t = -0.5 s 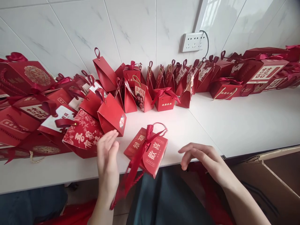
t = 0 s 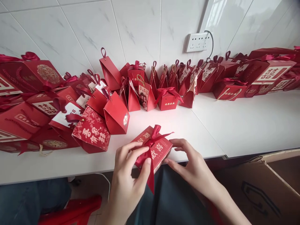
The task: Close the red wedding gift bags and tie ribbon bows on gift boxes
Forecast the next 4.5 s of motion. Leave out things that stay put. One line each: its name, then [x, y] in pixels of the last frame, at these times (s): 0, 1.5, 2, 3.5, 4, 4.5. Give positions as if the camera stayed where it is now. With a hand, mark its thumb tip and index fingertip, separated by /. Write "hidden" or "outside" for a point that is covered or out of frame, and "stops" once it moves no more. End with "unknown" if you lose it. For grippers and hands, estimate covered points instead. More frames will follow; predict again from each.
red gift box with ribbon bow: [151, 148] [155, 151] [156, 150] [157, 154] [156, 151] [157, 148]
left hand: [144, 158]/[148, 149] [152, 150]/[159, 144] [152, 150]/[159, 137] [156, 146]/[161, 143] [155, 143]/[158, 143] [156, 139]/[157, 138]
right hand: [166, 159]/[167, 146] [172, 147]/[168, 145] [175, 143]/[170, 143] unknown

